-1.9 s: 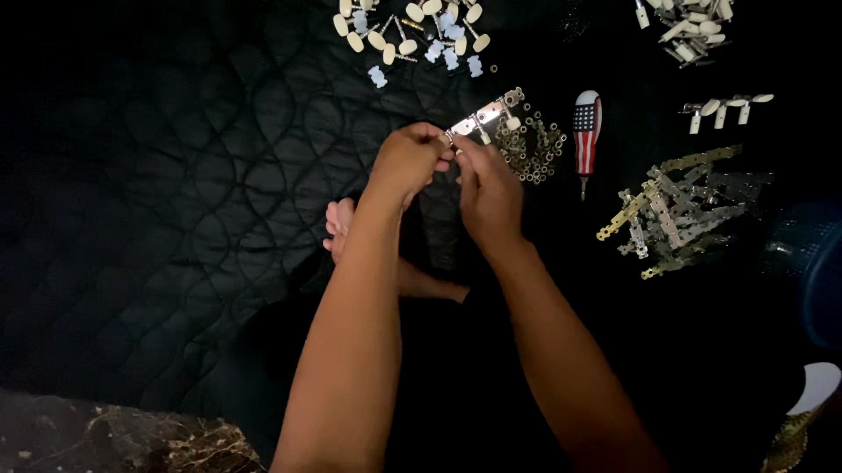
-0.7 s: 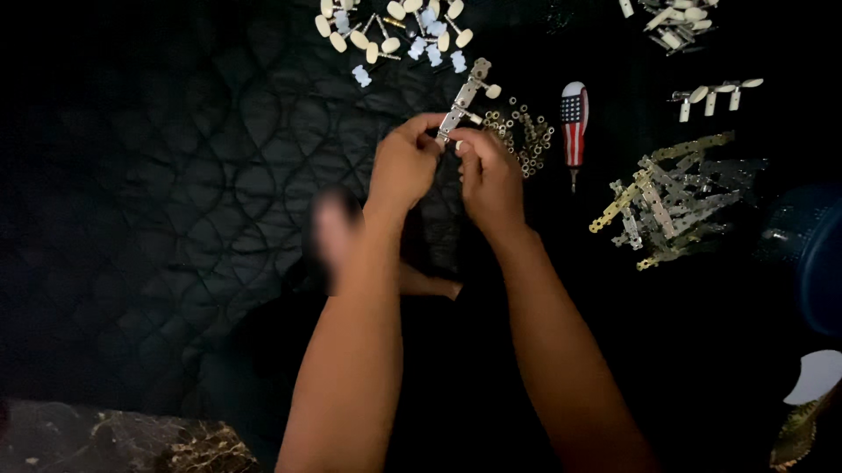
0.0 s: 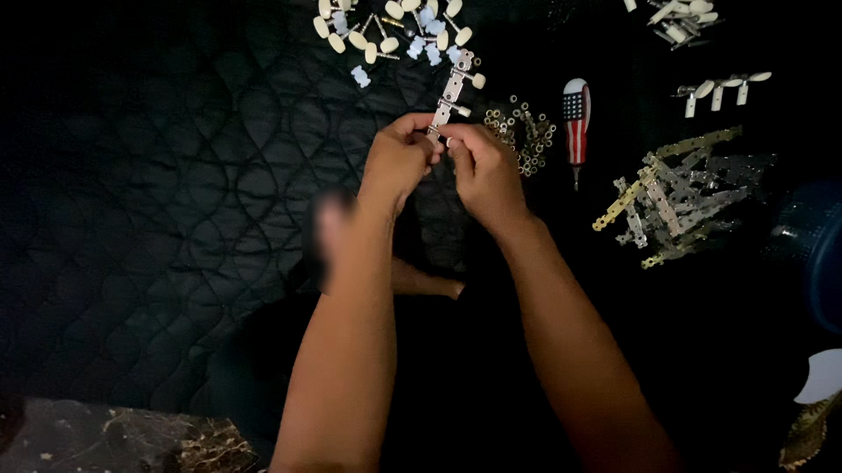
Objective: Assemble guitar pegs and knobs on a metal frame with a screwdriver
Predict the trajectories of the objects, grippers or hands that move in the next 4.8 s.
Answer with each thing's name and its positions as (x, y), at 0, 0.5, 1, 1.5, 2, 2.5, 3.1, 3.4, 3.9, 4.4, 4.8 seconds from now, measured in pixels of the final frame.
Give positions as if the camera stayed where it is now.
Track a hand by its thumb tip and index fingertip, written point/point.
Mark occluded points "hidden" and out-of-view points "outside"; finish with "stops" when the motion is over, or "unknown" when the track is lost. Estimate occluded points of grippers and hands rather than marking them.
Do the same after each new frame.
left hand: (436, 143)/(442, 123) (436, 138)/(441, 124) (437, 135)/(443, 121) (437, 145)/(441, 130) (436, 140)/(442, 122) (435, 137)/(443, 127) (430, 135)/(431, 145) (437, 137)/(437, 151) stops
right hand: (456, 137)/(437, 128) (454, 141)/(443, 126) (458, 133)/(455, 118) (457, 135)/(456, 128) (450, 138)/(453, 133) (451, 136)/(451, 132) (449, 135)/(449, 131) (450, 137)/(447, 133) (444, 135)/(444, 138) (457, 138)/(460, 130) (460, 133)/(453, 123)

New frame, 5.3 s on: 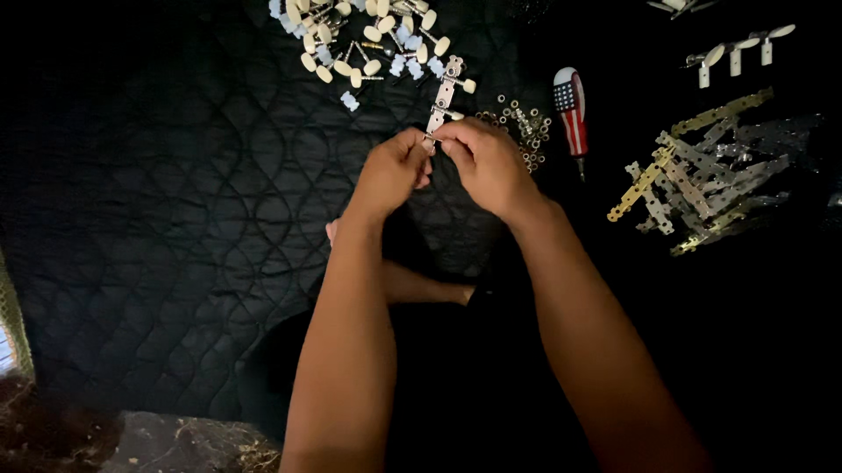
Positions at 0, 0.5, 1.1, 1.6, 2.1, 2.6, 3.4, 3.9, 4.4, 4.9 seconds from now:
silver tuner plate with pegs: (442, 100) (448, 100) (447, 100) (447, 100) (435, 121) (428, 126) (445, 106) (451, 98) stops
cream-knob tuning peg: (439, 141) (440, 141) (449, 137) (501, 90) (483, 54) (464, 17) stops
cream-knob tuning peg: (343, 67) (343, 67) (343, 67) (343, 67) (343, 67) (376, 68) (442, 70) (461, 134) (454, 138) (455, 139)
right hand: (442, 137)/(433, 130) (444, 150)/(437, 140) (446, 149)/(455, 132) (484, 100)/(492, 96) (422, 40)/(418, 65) (359, 40)/(354, 61) (428, 88)/(435, 66) (457, 137)/(463, 126) (449, 137)/(460, 132) (451, 140)/(459, 133)

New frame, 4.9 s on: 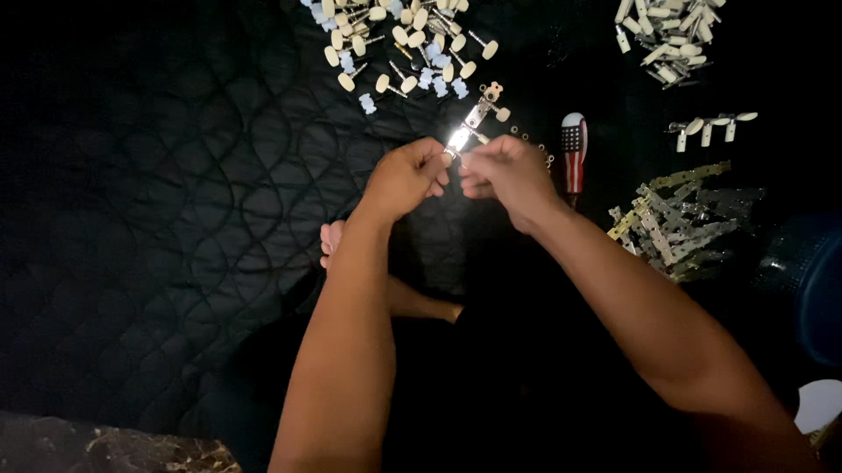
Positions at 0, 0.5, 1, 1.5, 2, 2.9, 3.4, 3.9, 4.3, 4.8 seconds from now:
silver tuner plate with pegs: (470, 124) (470, 122) (463, 126) (454, 140) (450, 146) (467, 128) (472, 121) stops
cream-knob tuning peg: (464, 160) (467, 158) (456, 38) hidden hidden hidden hidden hidden hidden hidden
cream-knob tuning peg: hidden hidden hidden hidden hidden (426, 5) (487, 162) (480, 179) (476, 168) (467, 156)
right hand: (464, 160)/(470, 155) (462, 163)/(467, 157) (456, 40)/(459, 44) (388, 30)/(380, 28) (371, 33)/(353, 32) (422, 27)/outside (493, 156)/(482, 144) (489, 172)/(483, 161) (479, 174)/(480, 163) (471, 154)/(474, 152)

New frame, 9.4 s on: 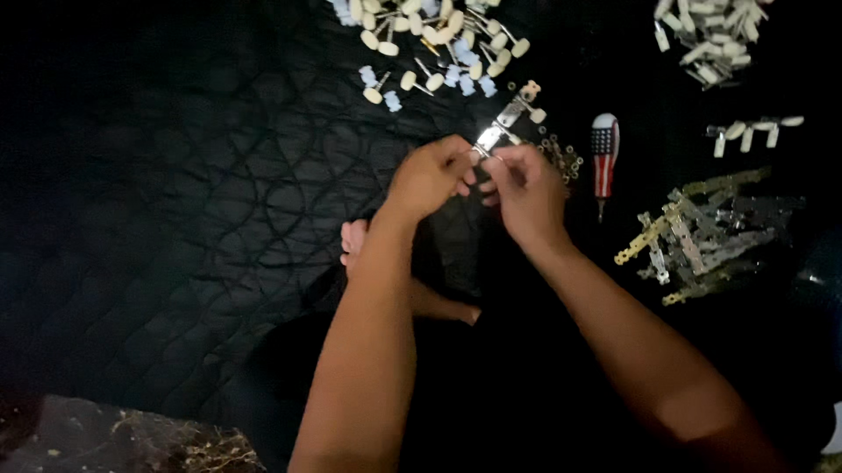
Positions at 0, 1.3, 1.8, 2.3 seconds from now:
silver tuner plate with pegs: (504, 122) (482, 138) (500, 121) (506, 119)
cream-knob tuning peg: hidden (395, 7) (509, 150) (490, 157)
right hand: (486, 164)/(491, 159) (410, 31)/(385, 4) (511, 162)/(520, 141) (495, 155)/(502, 148)

